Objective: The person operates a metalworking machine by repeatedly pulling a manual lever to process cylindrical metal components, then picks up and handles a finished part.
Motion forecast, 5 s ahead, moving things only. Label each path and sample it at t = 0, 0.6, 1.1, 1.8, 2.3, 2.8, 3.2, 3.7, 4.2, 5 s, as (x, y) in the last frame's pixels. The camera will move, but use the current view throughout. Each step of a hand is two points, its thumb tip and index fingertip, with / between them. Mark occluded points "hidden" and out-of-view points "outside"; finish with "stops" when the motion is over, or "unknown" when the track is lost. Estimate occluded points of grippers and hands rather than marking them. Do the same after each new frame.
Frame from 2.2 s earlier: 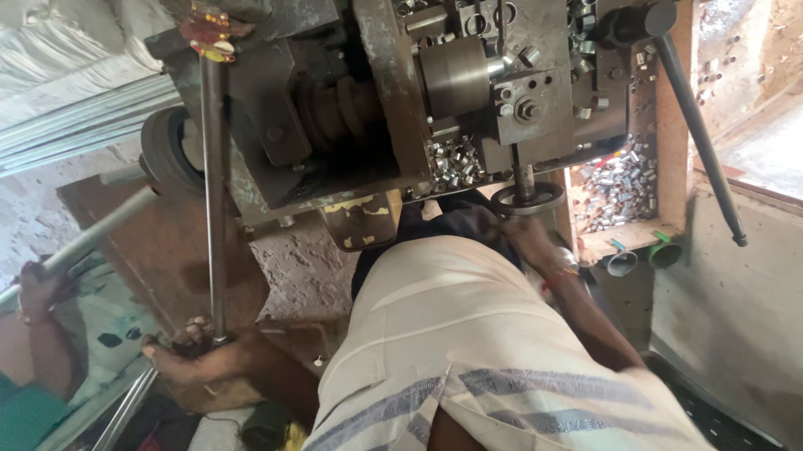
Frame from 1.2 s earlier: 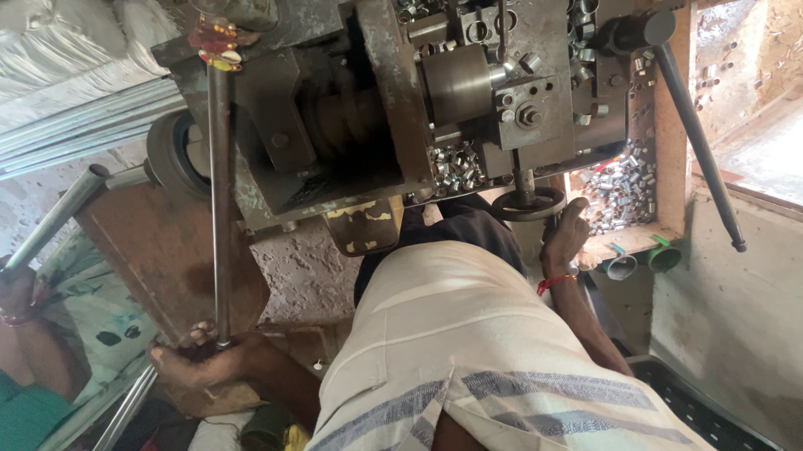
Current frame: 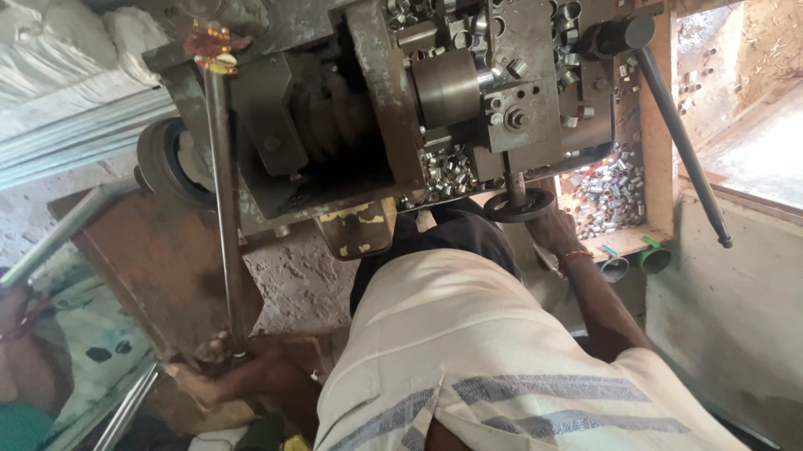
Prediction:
left hand: (225, 334)/(180, 372) (210, 313)/(161, 366) (212, 323)/(167, 374) (213, 324)/(166, 377) (213, 341)/(174, 378) (198, 349)/(161, 381) (194, 341)/(159, 366) (217, 325)/(167, 372) (196, 346)/(164, 367) (231, 347)/(186, 383)
right hand: (518, 210)/(522, 198) (499, 223)/(497, 222) (574, 203)/(540, 230) (487, 222)/(487, 212) (497, 220)/(499, 214) (542, 224)/(531, 222) (533, 220)/(518, 230) (569, 209)/(558, 216) (552, 207)/(532, 227) (516, 212)/(506, 200)

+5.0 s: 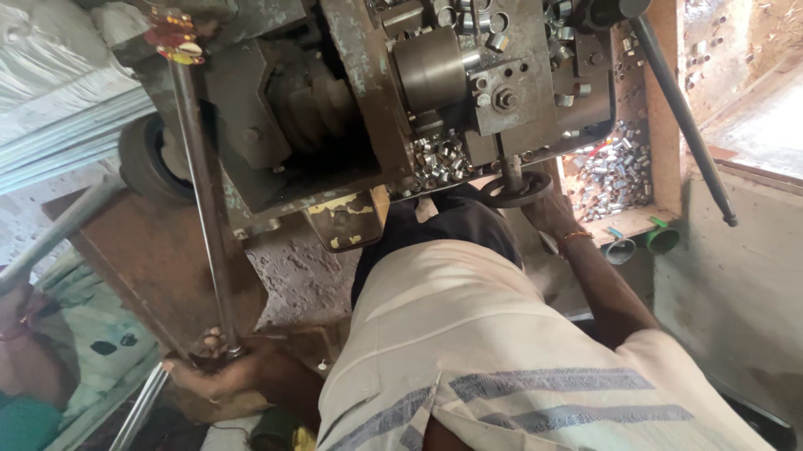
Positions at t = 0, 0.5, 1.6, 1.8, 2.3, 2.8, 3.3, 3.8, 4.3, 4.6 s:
long steel lever: (207, 207) (200, 207) (198, 211) (196, 215) (207, 213) (197, 211) (201, 211) (203, 211) (191, 209) (197, 203)
left hand: (219, 335)/(175, 371) (151, 365)/(145, 345) (195, 323)/(154, 358) (182, 334)/(147, 361) (208, 328)/(157, 376) (184, 335)/(145, 364) (189, 337)/(152, 358) (193, 335)/(153, 362) (196, 335)/(151, 365) (210, 320)/(165, 360)
right hand: (515, 197)/(505, 184) (516, 199)/(509, 187) (524, 209)/(516, 223) (492, 204)/(493, 195) (513, 200)/(509, 190) (544, 199)/(539, 194) (567, 194)/(535, 203) (584, 185)/(551, 217) (513, 199)/(513, 196) (488, 215)/(492, 211)

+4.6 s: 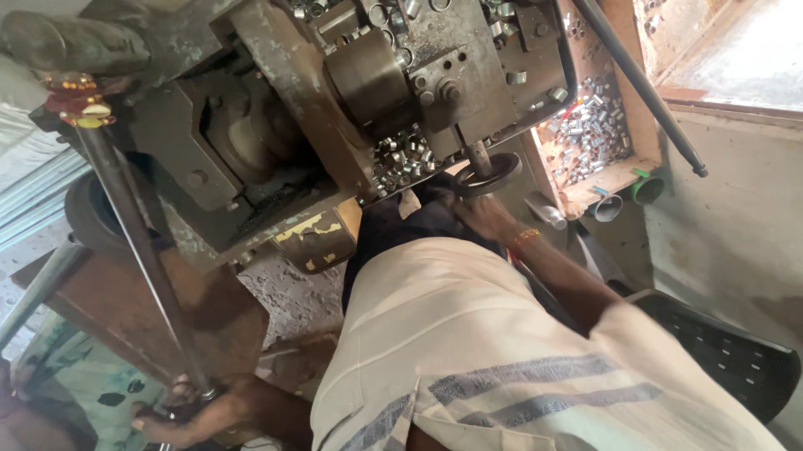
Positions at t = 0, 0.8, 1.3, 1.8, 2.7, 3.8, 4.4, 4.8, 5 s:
long steel lever: (147, 259) (158, 261) (157, 262) (159, 264) (158, 259) (161, 263) stops
left hand: (187, 373)/(146, 423) (176, 378)/(146, 417) (176, 382)/(148, 412) (180, 384)/(148, 410) (190, 375)/(155, 413) (174, 393)/(146, 415) (184, 383)/(152, 414) (183, 382)/(152, 416) (186, 391)/(155, 415)
right hand: (458, 202)/(463, 195) (459, 202)/(461, 193) (535, 163)/(512, 193) (538, 156)/(516, 193) (478, 177)/(483, 168) (534, 164)/(513, 195) (543, 154)/(519, 190) (478, 181)/(474, 178) (510, 193)/(503, 183)

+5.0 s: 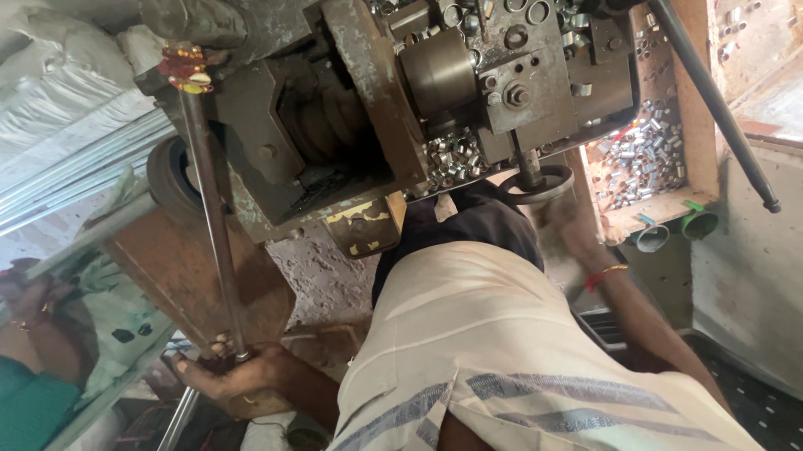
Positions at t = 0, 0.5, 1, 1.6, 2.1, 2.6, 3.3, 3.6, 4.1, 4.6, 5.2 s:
long steel lever: (216, 225) (229, 228) (216, 205) (238, 207) stops
lathe handwheel: (536, 184) (534, 182) (518, 174) stops
orange plastic handle: hidden hidden hidden hidden hidden hidden hidden hidden (586, 123) (572, 145) (618, 145)
small metal ring: hidden hidden hidden (542, 9) (576, 136) (565, 186) (399, 225) (390, 236) hidden hidden hidden
left hand: (216, 352)/(186, 369) (237, 365)/(210, 367) (236, 331)/(224, 328) (277, 334)/(258, 346) (528, 239)/(512, 226) (553, 217)/(580, 194) (403, 235)/(398, 229) (397, 245)/(390, 241) (410, 188)/(411, 176) (506, 261)/(507, 250) (537, 241)/(535, 233)
right hand: (549, 207)/(543, 197) (499, 215)/(499, 213) (565, 64)/(578, 48) (535, 20)/outside (581, 133)/(563, 129) (555, 181)/(530, 162) (571, 103)/(569, 107) (530, 83)/(536, 87) (578, 123)/(575, 128) (567, 145)/(561, 155) (607, 152)/(611, 144)

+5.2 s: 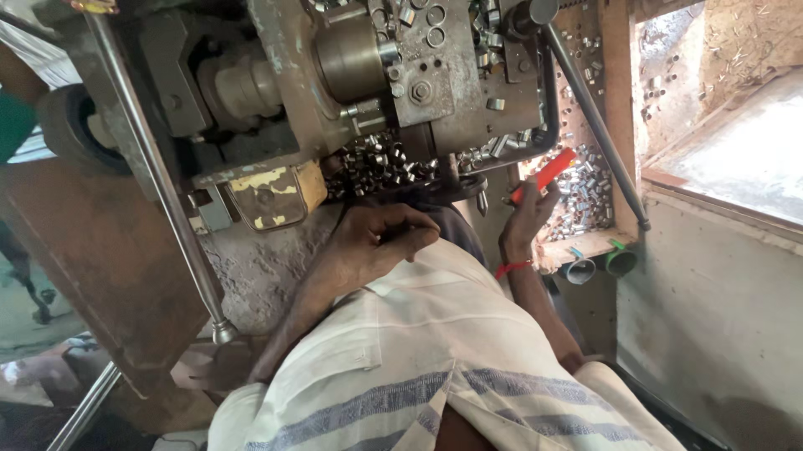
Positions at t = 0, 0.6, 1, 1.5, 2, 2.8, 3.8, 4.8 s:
orange plastic handle: (543, 175) (485, 8) (445, 19) (525, 54) (459, 203) (453, 217) (480, 217) (444, 219)
small metal ring: hidden hidden (409, 17) (472, 51) (432, 193) (421, 230) (392, 212) (408, 215)
left hand: (430, 237)/(433, 232) (377, 240)/(381, 231) (368, 239)/(371, 230) (387, 236)/(390, 226) (428, 226)/(417, 177) (420, 253)/(408, 230) (383, 227)/(397, 189) (407, 223)/(416, 200)
right hand: (532, 180)/(539, 175) (458, 28)/(477, 6) (442, 38)/(447, 23) (483, 59)/(502, 39) (453, 196)/(441, 192) (438, 215)/(448, 205) (472, 241)/(490, 202) (448, 238)/(449, 221)

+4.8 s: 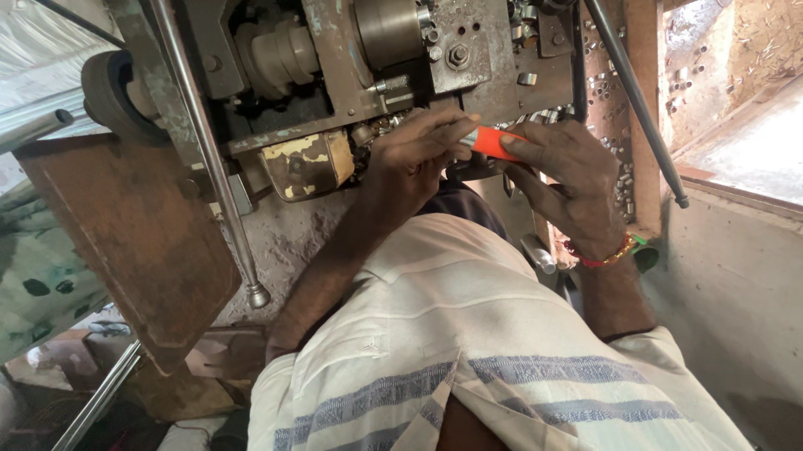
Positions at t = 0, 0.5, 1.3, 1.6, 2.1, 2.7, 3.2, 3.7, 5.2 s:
orange plastic handle: (502, 144) (500, 180) (575, 173) (549, 38) outside (527, 134) (503, 162) (509, 160) (607, 156)
small metal ring: (468, 138) (471, 175) hidden hidden hidden hidden hidden hidden hidden
small metal ring: hidden hidden hidden hidden hidden (508, 115) (470, 156) (453, 149) (435, 208)
left hand: (465, 148)/(478, 120) (479, 199)/(481, 155) (428, 173)/(427, 177) (403, 141)/(398, 132) (359, 208)/(364, 197) (449, 188)/(432, 132) (461, 170)/(472, 138) (452, 170)/(458, 133) (439, 220)/(438, 207)
right hand: (503, 167)/(510, 142) (486, 196)/(490, 159) (552, 161)/(551, 180) (514, 48)/(532, 39) (453, 11)/outside (528, 129)/(513, 126) (505, 159)/(479, 138) (497, 181)/(514, 147) (610, 160)/(595, 191)

